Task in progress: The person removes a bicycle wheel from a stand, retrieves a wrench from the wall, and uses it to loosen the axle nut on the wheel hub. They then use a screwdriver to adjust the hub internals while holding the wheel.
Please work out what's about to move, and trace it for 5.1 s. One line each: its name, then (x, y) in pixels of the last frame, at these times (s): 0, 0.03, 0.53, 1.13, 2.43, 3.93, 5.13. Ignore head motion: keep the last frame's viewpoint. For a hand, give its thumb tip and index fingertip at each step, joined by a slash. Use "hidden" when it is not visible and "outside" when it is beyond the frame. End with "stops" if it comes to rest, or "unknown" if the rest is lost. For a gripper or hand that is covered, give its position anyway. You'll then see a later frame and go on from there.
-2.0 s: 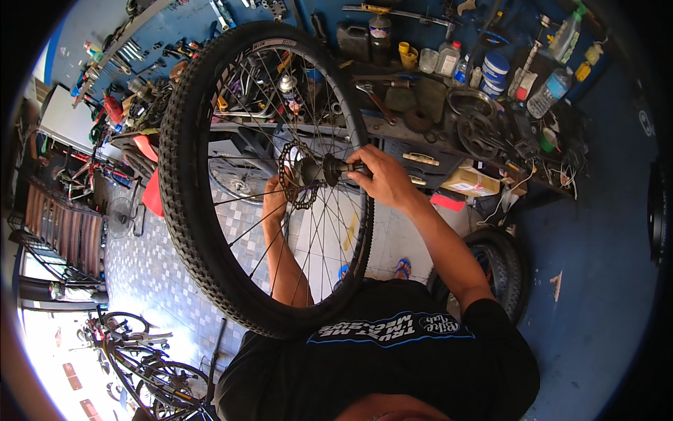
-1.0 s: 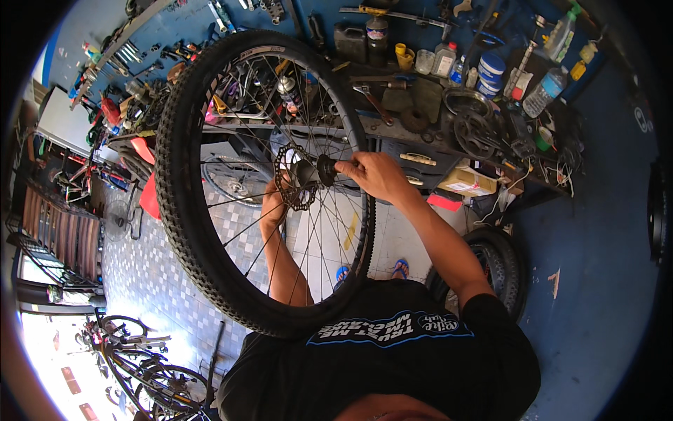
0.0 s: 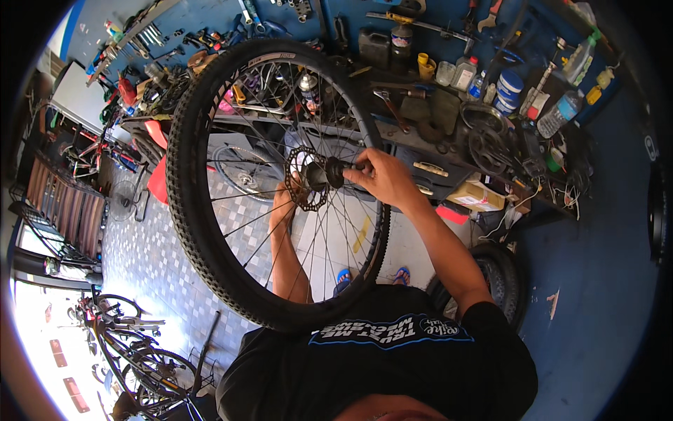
bicycle wheel with knobby tire and disc rotor: (297, 179) (294, 180) (293, 176) (296, 175) (316, 172) (318, 192) (315, 195)
small metal axle nut: (349, 171) (349, 170) (349, 167) (349, 162) hidden (380, 166) (372, 169)
left hand: (298, 174)/(302, 185) (294, 175)/(301, 186) (291, 169)/(300, 181) (298, 170)/(301, 176) (319, 184)/(322, 180) (319, 188)/(323, 190) (312, 189)/(320, 203)
right hand: (351, 174)/(364, 170) (352, 176)/(365, 173) (347, 168)/(356, 159) (350, 169)/(359, 161) (380, 158)/(392, 157) (388, 170)/(393, 161) (383, 172)/(385, 160)

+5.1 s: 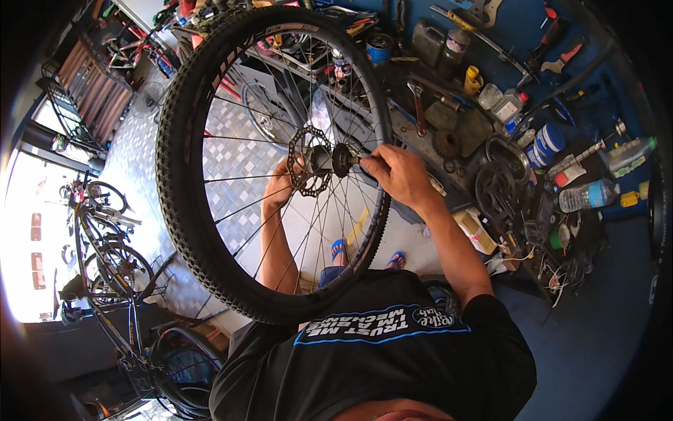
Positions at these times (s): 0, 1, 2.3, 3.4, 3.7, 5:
small metal axle nut: (357, 160) (360, 160) (370, 162) stops

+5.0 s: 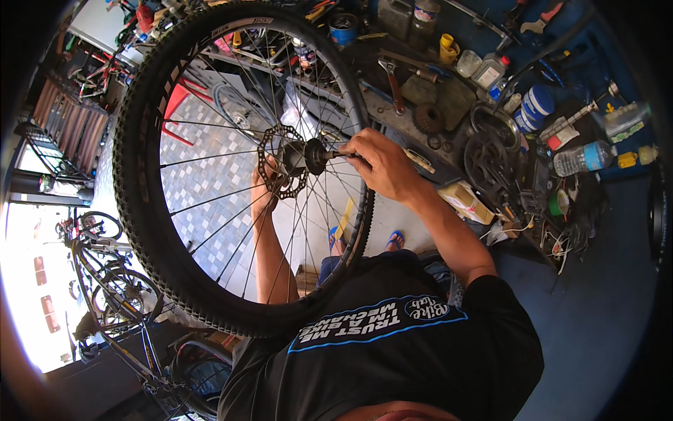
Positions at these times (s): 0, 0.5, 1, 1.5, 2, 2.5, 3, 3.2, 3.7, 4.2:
bicycle wheel with knobby tire and disc rotor: (266, 163) (267, 163) (266, 163) (264, 166) (265, 163) (266, 164) (267, 163) (265, 163) (265, 163) (242, 160)
small metal axle nut: (347, 154) (341, 153) (389, 118) hidden hidden hidden hidden hidden hidden hidden
left hand: (274, 159)/(278, 166) (271, 163)/(277, 158) (270, 155)/(277, 172) (273, 158)/(278, 170) (271, 161)/(277, 158) (270, 156)/(279, 172) (268, 159)/(279, 157) (271, 162)/(277, 166) (274, 163)/(279, 169) (149, 192)/(192, 181)
right hand: (348, 161)/(348, 149) (343, 157)/(353, 148) (387, 122)/(393, 115) (331, 160)/(340, 146) (401, 127)/(403, 119) (342, 161)/(349, 144) (329, 162)/(339, 155) (329, 164)/(336, 158) (330, 163)/(339, 157) (317, 172)/(325, 164)

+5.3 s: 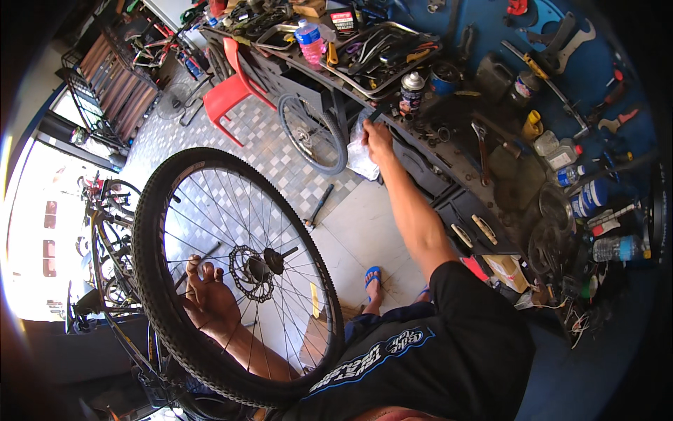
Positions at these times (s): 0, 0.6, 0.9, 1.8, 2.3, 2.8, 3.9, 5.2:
bicycle wheel with knobby tire and disc rotor: (247, 274) (310, 274) (402, 261) (397, 182) (369, 175) (377, 179) (367, 174) (378, 178)
flat black wrench with blue handle: (369, 120) (451, 165) (509, 216) (486, 232) (457, 237) (458, 255) (466, 230) (486, 182)
left hand: (176, 305)/(195, 268) (208, 311)/(253, 282) (223, 321)/(307, 305) (368, 136)/(382, 142) (376, 158)/(379, 167) (385, 181)/(384, 171) (381, 171)/(384, 178) (387, 172)/(387, 183)
right hand: (365, 118)/(365, 129) (428, 208)/(431, 182) (498, 217)/(495, 211) (495, 235)/(485, 238) (459, 222)/(452, 228) (460, 234)/(453, 240) (459, 211)/(451, 218) (466, 186)/(461, 179)

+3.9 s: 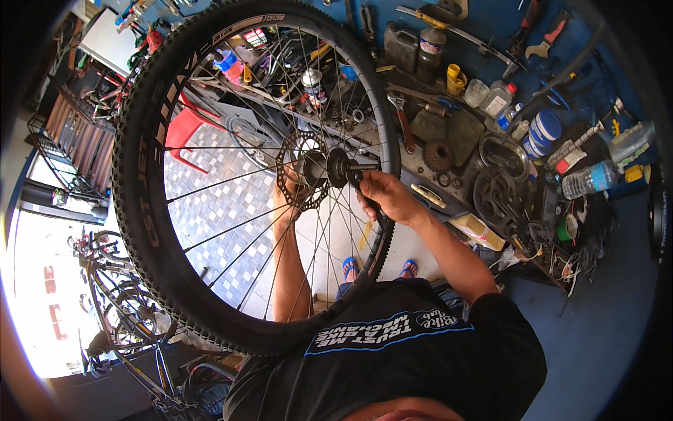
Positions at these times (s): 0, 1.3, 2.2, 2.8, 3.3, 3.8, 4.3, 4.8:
bicycle wheel with knobby tire and disc rotor: (282, 173) (286, 174) (287, 174) (291, 172) (286, 180) (295, 181) (293, 178) (297, 176)
flat black wrench with blue handle: (369, 200) (380, 149) (447, 147) (440, 161) (434, 172) stops
left hand: (290, 167)/(301, 171) (291, 166)/(298, 176) (294, 173)/(297, 178) (295, 165)/(302, 169) (300, 172)/(306, 166) (306, 163)/(315, 170) stops
right hand: (362, 183)/(359, 192) (365, 158)/(364, 153) (433, 149)/(436, 131) (396, 157)/(397, 150) (364, 181)/(372, 171) (382, 185)/(387, 175) (383, 181)/(386, 169) (387, 183)/(391, 173)

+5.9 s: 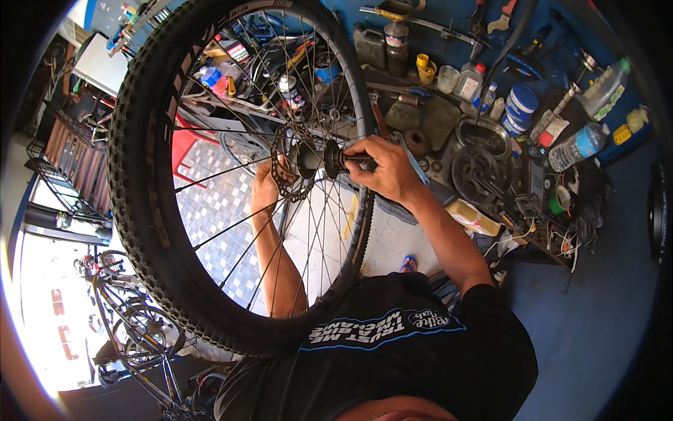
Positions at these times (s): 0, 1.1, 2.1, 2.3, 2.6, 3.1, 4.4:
right hand: (352, 167)/(352, 153) (355, 166)/(354, 152) (357, 164)/(357, 150) (357, 164)/(356, 150) (356, 166)/(356, 151) (356, 165)/(355, 150) (347, 164)/(361, 165)

